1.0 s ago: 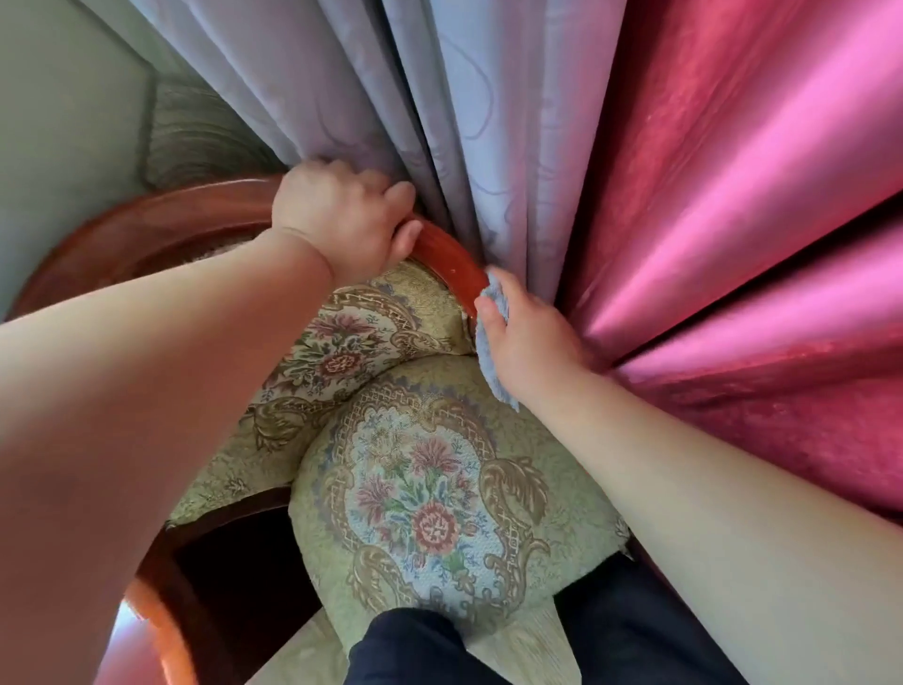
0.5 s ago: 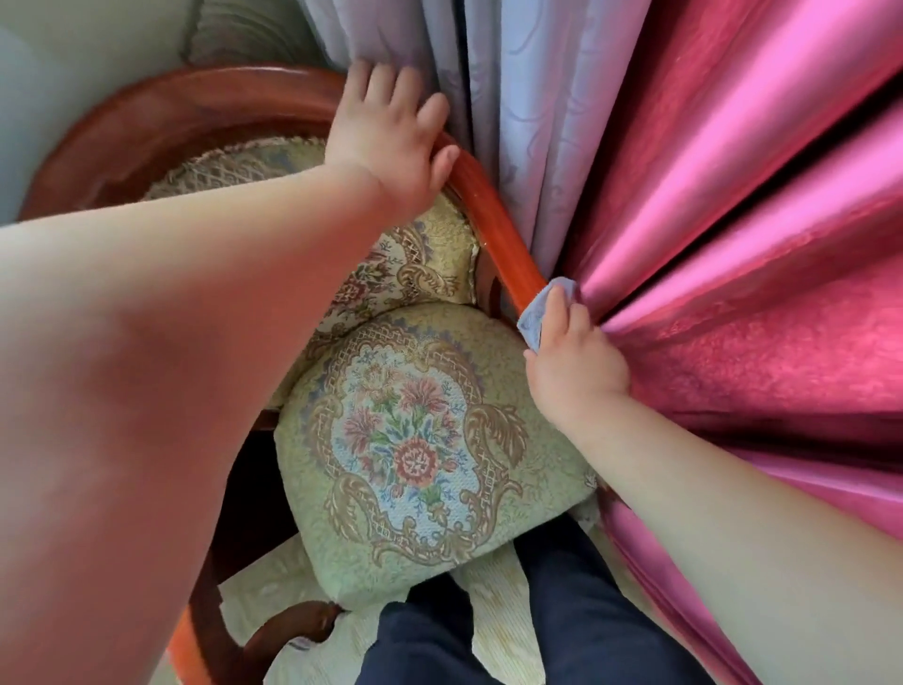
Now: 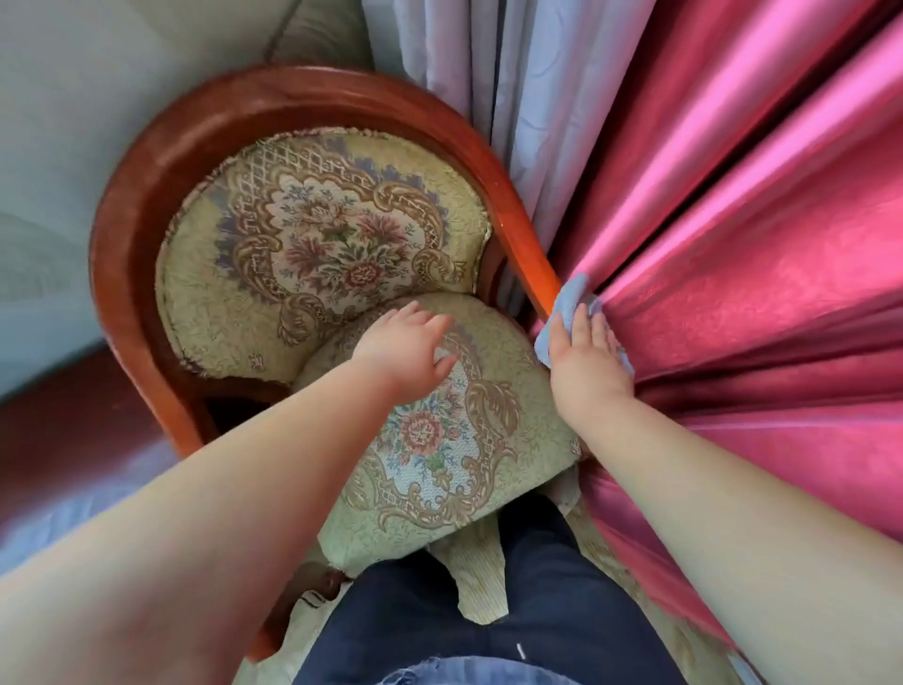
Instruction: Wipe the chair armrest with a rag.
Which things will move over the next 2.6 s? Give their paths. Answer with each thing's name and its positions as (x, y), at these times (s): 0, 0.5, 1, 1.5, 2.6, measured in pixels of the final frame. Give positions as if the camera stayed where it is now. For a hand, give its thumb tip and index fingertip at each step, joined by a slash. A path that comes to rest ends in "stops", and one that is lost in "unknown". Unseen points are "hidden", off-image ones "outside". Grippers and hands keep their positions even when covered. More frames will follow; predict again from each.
light blue rag: (571, 316) (395, 368) (153, 410) outside (6, 397)
left hand: (455, 351)/(446, 310) (255, 392)/(256, 352) (79, 476)/(78, 447) outside outside
right hand: (574, 359)/(563, 314) (434, 362)/(414, 348) (159, 391)/(163, 374) outside (20, 392)/(30, 373)

